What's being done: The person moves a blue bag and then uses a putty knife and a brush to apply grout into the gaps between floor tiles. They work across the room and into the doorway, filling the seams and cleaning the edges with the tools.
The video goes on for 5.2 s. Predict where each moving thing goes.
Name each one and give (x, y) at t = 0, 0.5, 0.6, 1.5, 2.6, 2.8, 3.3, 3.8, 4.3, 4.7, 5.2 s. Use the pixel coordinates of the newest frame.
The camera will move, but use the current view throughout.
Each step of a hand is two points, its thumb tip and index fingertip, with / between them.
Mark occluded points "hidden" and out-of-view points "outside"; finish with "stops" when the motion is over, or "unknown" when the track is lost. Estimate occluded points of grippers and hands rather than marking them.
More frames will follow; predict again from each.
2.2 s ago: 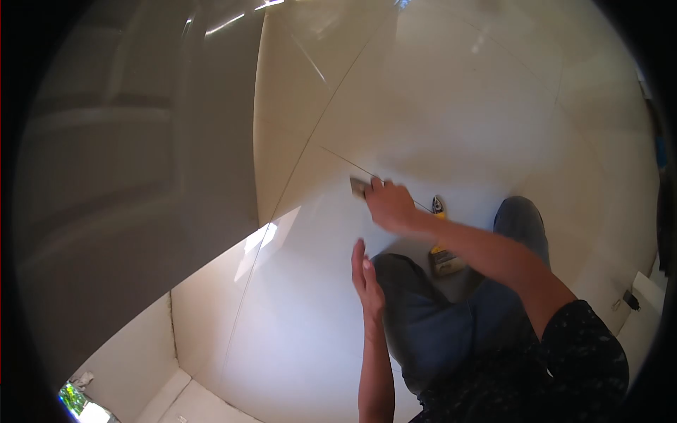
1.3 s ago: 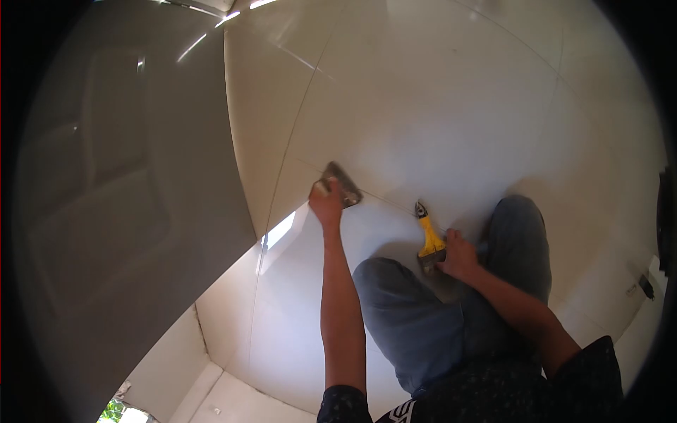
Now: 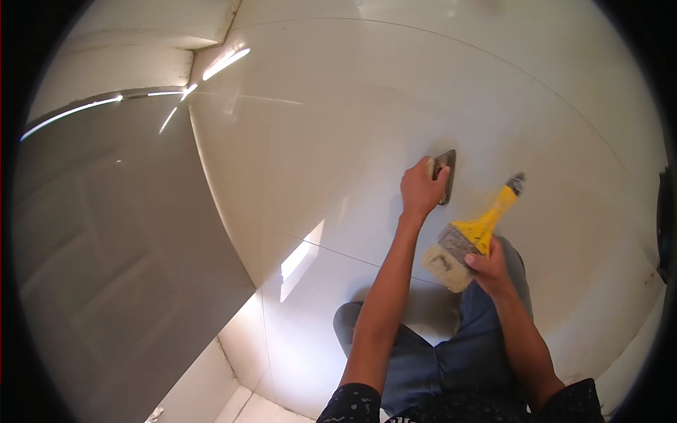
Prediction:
wide gray putty knife: (443, 176) (338, 128) (379, 102) (319, 178) (347, 273) (372, 278) (393, 272) (380, 269) (367, 319) (461, 325) (529, 337)
yellow-handled paintbrush: (472, 235) (477, 237) (477, 237) (519, 43) (526, 109) (521, 141) (496, 202) (557, 317) (605, 131) (559, 304) (556, 318)
left hand: (435, 165)/(420, 168) (341, 117)/(329, 122) (384, 91)/(370, 95) (320, 170)/(310, 171) (340, 265)/(332, 264) (368, 272)/(359, 270) (391, 264)/(379, 259) (385, 263)/(360, 252) (381, 315)/(349, 301) (451, 339)/(453, 316) (534, 354)/(533, 333)
right hand: (468, 257)/(462, 231) (467, 257)/(460, 234) (467, 258)/(458, 235) (520, 55)/(531, 55) (521, 122)/(533, 130) (526, 147)/(529, 142) (504, 201)/(508, 195) (553, 310)/(557, 304) (596, 141)/(596, 136) (560, 302)/(559, 302) (532, 346)/(525, 331)

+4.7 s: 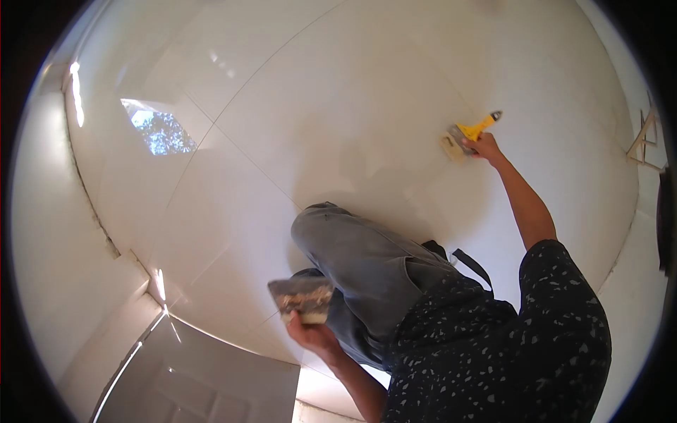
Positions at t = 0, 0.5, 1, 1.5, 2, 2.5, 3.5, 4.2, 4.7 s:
wide gray putty knife: (301, 298) (432, 215) (452, 221) (461, 235) (422, 193) (417, 171) (325, 143) (262, 323) (352, 190)
yellow-handled paintbrush: (468, 134) (485, 143) (485, 143) (485, 143) (485, 143) (485, 143) (485, 143) (483, 143) (531, 139)
left hand: (290, 315)/(288, 299) (395, 247)/(397, 225) (276, 327)/(277, 318) (304, 309)/(299, 306) (301, 309)/(297, 306) (300, 310)/(296, 307) (303, 271)/(299, 262) (262, 330)/(253, 320) (354, 208)/(353, 189)
right hand: (459, 135)/(466, 133) (435, 221)/(431, 211) (448, 224)/(455, 220) (456, 235)/(459, 230) (422, 198)/(425, 200) (412, 165)/(417, 169) (328, 143)/(334, 152) (478, 148)/(482, 149) (522, 139)/(525, 135)

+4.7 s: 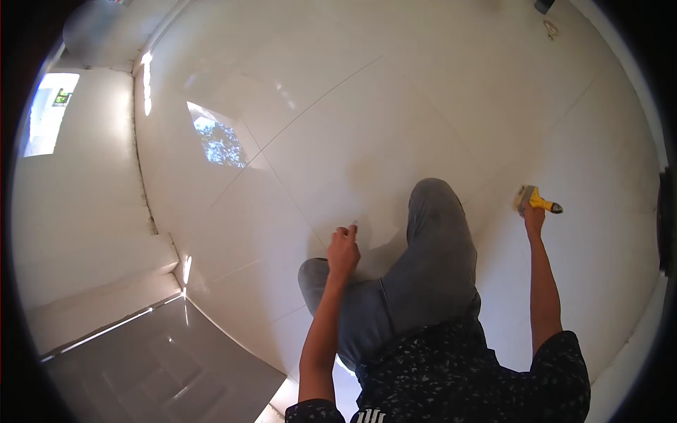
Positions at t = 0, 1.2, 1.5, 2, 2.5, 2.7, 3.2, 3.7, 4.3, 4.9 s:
wide gray putty knife: (352, 227) (347, 172) (350, 201) (364, 203) (361, 191) (366, 179) (369, 165) (349, 188) (332, 194) (301, 180)
yellow-handled paintbrush: (534, 200) (451, 116) (459, 120) stops
left hand: (351, 242)/(353, 226) (350, 179)/(349, 172) (345, 196)/(352, 201) (332, 237)/(337, 236) (334, 234)/(338, 231) (333, 233)/(338, 230) (335, 233)/(340, 230) (336, 233)/(340, 231) (330, 199)/(335, 198) (308, 171)/(303, 173)
right hand: (523, 199)/(529, 196) (446, 119)/(449, 122) (422, 147)/(430, 129) (372, 208)/(371, 200) (370, 197)/(370, 193) (373, 181)/(373, 177) (377, 172)/(377, 169) (355, 186)/(356, 183) (348, 205)/(340, 193) (455, 118)/(467, 127)

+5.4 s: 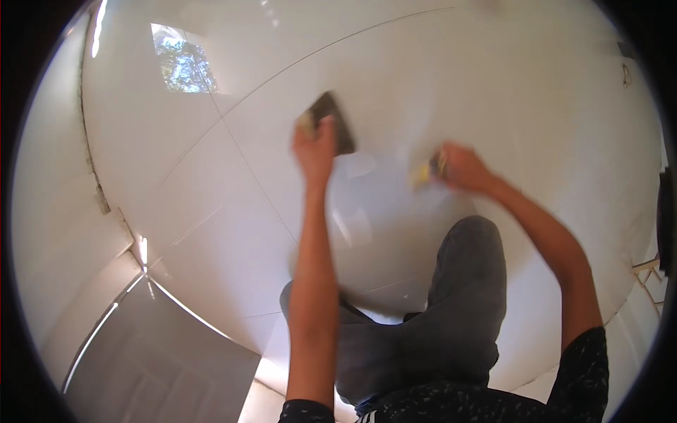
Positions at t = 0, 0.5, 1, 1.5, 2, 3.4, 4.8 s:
wide gray putty knife: (328, 124) (311, 174) (388, 169) (250, 268) (260, 301) (241, 260) (241, 309)
yellow-handled paintbrush: (428, 170) (455, 62) (440, 209) (322, 66) (241, 70) (264, 151) (231, 115)
left hand: (332, 121)/(323, 124) (322, 170)/(312, 169) (386, 165)/(374, 162) (244, 267)/(243, 264) (252, 301)/(253, 299) (236, 258)/(234, 254) (235, 309)/(232, 306)
right hand: (441, 174)/(436, 164) (439, 76)/(452, 73) (447, 213)/(446, 200) (326, 84)/(329, 70) (258, 79)/(261, 69) (271, 156)/(264, 148) (253, 119)/(241, 114)

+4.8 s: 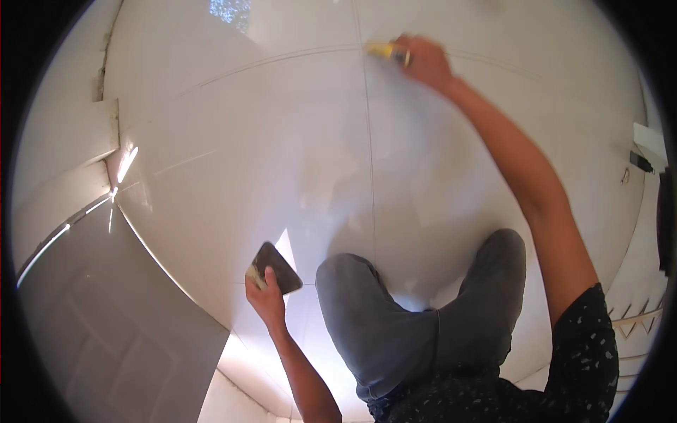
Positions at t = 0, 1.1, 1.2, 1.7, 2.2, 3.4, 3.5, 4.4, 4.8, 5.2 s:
wide gray putty knife: (273, 270) (277, 263) (277, 268) (402, 171) (422, 110) (363, 168) (343, 185) (488, 89) (421, 121) (365, 206)
yellow-handled paintbrush: (386, 51) (413, 258) (437, 180) (506, 137) (541, 195) (511, 174) (501, 94) (555, 222) (541, 171) (559, 75)
left hand: (267, 268)/(258, 264) (269, 263)/(262, 258) (268, 267)/(262, 263) (391, 190)/(398, 172) (424, 105)/(408, 99) (358, 157)/(354, 161) (338, 176)/(334, 180) (483, 95)/(485, 89) (423, 120)/(413, 121) (372, 196)/(364, 180)
right hand: (402, 68)/(391, 57) (420, 249)/(411, 232) (443, 188)/(435, 167) (495, 139)/(501, 140) (536, 194)/(535, 197) (497, 167)/(516, 161) (491, 92)/(508, 92) (551, 219)/(558, 208) (532, 165)/(548, 168) (549, 74)/(551, 66)

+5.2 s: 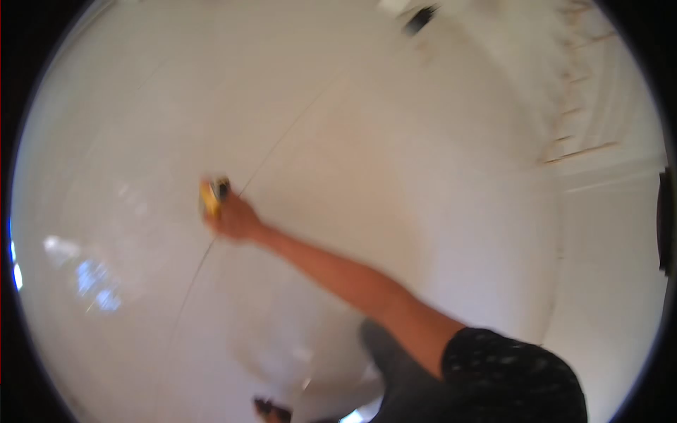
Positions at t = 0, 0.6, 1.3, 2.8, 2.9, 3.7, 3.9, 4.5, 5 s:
wide gray putty knife: (272, 410) (286, 349) (225, 275) (221, 399) (218, 419) (193, 385) (188, 395) (201, 406) (236, 422)
yellow-handled paintbrush: (213, 198) (350, 207) (350, 207) (350, 207) (348, 207) (331, 206) (272, 219) (238, 387) (195, 402)
left hand: (267, 406)/(257, 395) (273, 361)/(269, 342) (240, 392)/(230, 421) (218, 405)/(227, 402) (214, 421)/outside (189, 379)/(188, 386) (184, 388)/(184, 393) (199, 407)/(206, 414) outside
right hand: (208, 214)/(209, 183) (299, 352)/(294, 343) (235, 273)/(227, 265) (221, 385)/(208, 377) (240, 272)/(235, 266) (326, 200)/(332, 204) (274, 208)/(275, 212) (254, 379)/(246, 377) (211, 394)/(202, 389)

